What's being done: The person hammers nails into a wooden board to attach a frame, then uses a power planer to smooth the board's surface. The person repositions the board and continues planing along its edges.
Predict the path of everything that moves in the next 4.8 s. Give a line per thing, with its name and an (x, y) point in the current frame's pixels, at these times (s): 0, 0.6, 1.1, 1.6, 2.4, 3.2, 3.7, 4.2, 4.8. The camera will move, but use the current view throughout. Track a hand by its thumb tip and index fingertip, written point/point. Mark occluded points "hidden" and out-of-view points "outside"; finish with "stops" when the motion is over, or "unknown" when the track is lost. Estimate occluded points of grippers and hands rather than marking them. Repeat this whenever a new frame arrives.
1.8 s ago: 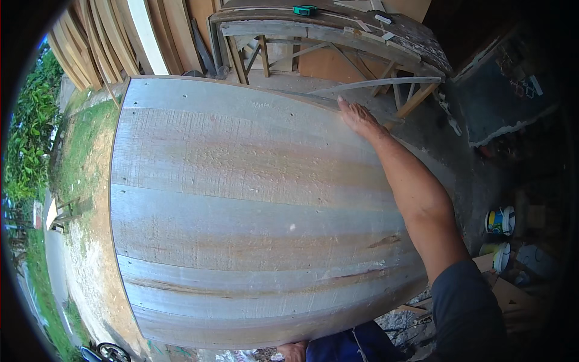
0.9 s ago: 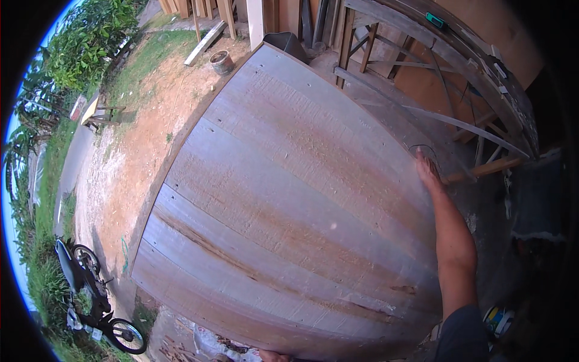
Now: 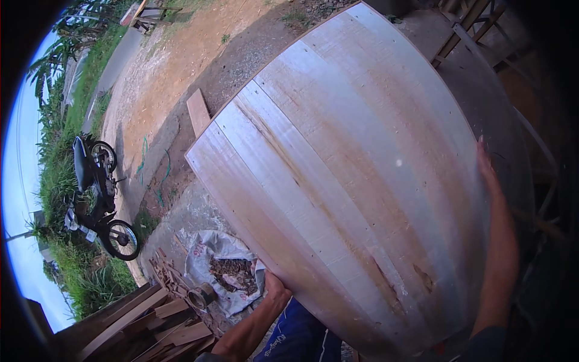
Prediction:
low wooden plank table: (353, 172) (351, 181) (357, 190) stops
left hand: (267, 261)/(281, 257) (268, 264)/(281, 263) (252, 134)/(233, 126) (260, 123)/(235, 113) (282, 240)/(270, 217) (211, 336)/(220, 337) (169, 273)/(177, 273) (141, 237)/(150, 240) (138, 199)/(147, 186)
right hand: (478, 138)/(480, 143) (478, 145)/(485, 144) (393, 222)/(409, 205) unknown

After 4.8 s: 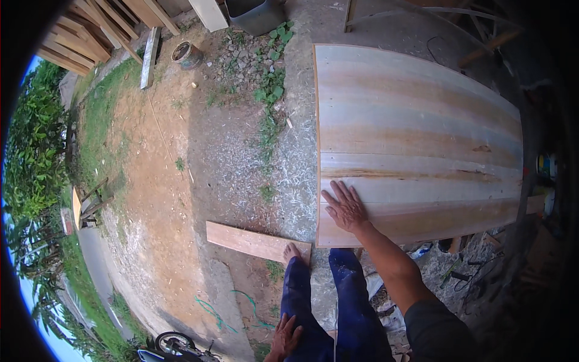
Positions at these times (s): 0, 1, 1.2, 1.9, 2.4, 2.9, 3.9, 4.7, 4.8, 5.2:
low wooden plank table: (421, 149) (421, 149) (421, 149) (425, 144) (424, 141) (438, 106) (418, 132) (438, 136) stops
left hand: (302, 327)/(293, 314) (345, 239)/(346, 229) (342, 231)/(347, 220) (357, 232)/(360, 220) (376, 247)/(384, 223) (388, 227)/(400, 204) (347, 228)/(358, 219) (352, 233)/(362, 214) (351, 226)/(360, 206) (357, 185)/(359, 160)
right hand: (328, 209)/(323, 191) (336, 196)/(337, 180) (341, 198)/(347, 183) (416, 232)/(407, 209) (444, 239)/(440, 208) (472, 213)/(461, 184) (424, 230)/(408, 203) (402, 210)/(420, 201) (401, 208)/(418, 199) (401, 215)/(417, 203)

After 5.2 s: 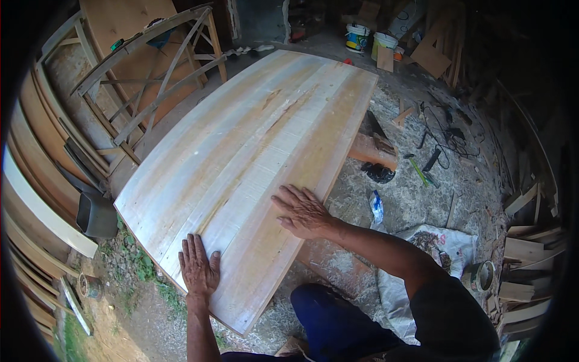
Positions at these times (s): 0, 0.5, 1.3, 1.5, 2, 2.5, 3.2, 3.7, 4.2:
red electric hand planer: (348, 62) (348, 62) (348, 62) (348, 62) (348, 62) (348, 62) (348, 62) (342, 67) (359, 68)
left hand: (218, 254)/(195, 237) (228, 290)/(223, 284) (358, 292)/(346, 299) (383, 238)/(373, 256) (369, 118)/(361, 136) (356, 98)/(336, 101) (351, 86)/(324, 83) stops
right hand: (282, 222)/(278, 197) (275, 273)/(274, 259) (500, 256)/(495, 257) (470, 193)/(466, 198) (490, 190)/(484, 191) (462, 129)/(453, 130) (356, 79)/(355, 80) (344, 72)/(341, 75) (365, 75)/(363, 77)

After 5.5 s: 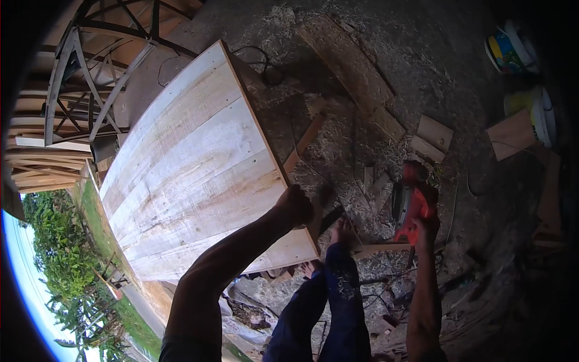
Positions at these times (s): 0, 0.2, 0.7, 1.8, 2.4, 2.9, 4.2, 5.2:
red electric hand planer: (413, 206) (427, 250) (390, 321) (349, 307) (307, 322) (295, 306) (290, 300) (270, 275)
left hand: (304, 215)/(300, 215) (316, 211)/(313, 201) (269, 210)/(254, 189) (266, 200)/(251, 180) (243, 199)/(227, 185) (223, 196)/(208, 184) stops
right hand: (416, 214)/(425, 199) (427, 260)/(439, 243) (415, 335)/(418, 318) (389, 306)/(386, 292) (353, 313)/(350, 297) (339, 296)/(340, 282) (335, 291)/(334, 281) (307, 246)/(310, 241)

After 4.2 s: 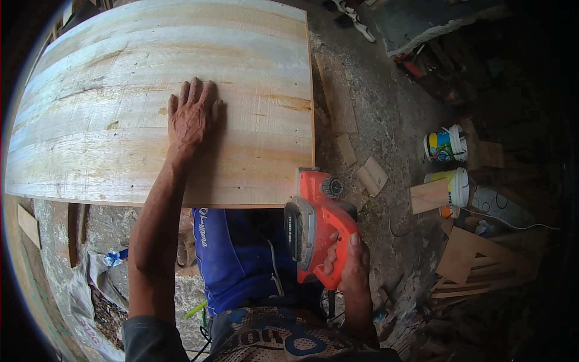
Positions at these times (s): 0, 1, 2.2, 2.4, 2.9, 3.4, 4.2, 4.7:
red electric hand planer: (318, 228) (318, 171) (316, 97) (315, 89) (314, 67) (313, 46) (310, 19) (308, 14)
left hand: (217, 102)/(208, 81) (216, 103)/(207, 81) (218, 104)/(209, 82) (217, 106)/(208, 83) (219, 109)/(209, 85) (219, 113)/(208, 88) (216, 122)/(206, 93) unknown
right hand: (356, 231)/(334, 234) (355, 154)/(334, 167) (344, 61)/(330, 80) (341, 54)/(329, 72) (336, 33)/(324, 48) (331, 14)/(321, 29) outside/(318, 6) outside/(316, 1)

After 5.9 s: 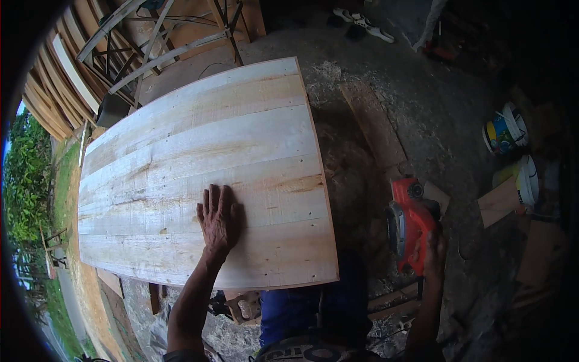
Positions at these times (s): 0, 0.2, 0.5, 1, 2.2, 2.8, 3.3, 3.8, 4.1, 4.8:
red electric hand planer: (413, 226) (422, 262) (416, 288) (384, 297) (372, 291) (355, 283) (350, 278) (359, 273) (380, 251) (353, 272)
left hand: (236, 207)/(225, 186) (285, 231)/(285, 203) (338, 219)/(335, 191) (311, 289)/(320, 267) (239, 295)/(225, 278) (182, 280)/(168, 270) stops
right hand: (432, 229)/(422, 228) (446, 268)/(433, 266) (443, 293)/(429, 288) (415, 305)/(400, 295) (400, 304)/(396, 293) (391, 294)/(395, 279) (384, 285)/(393, 272) (392, 274)/(397, 263) (418, 258)/(417, 252) (385, 278)/(397, 266)

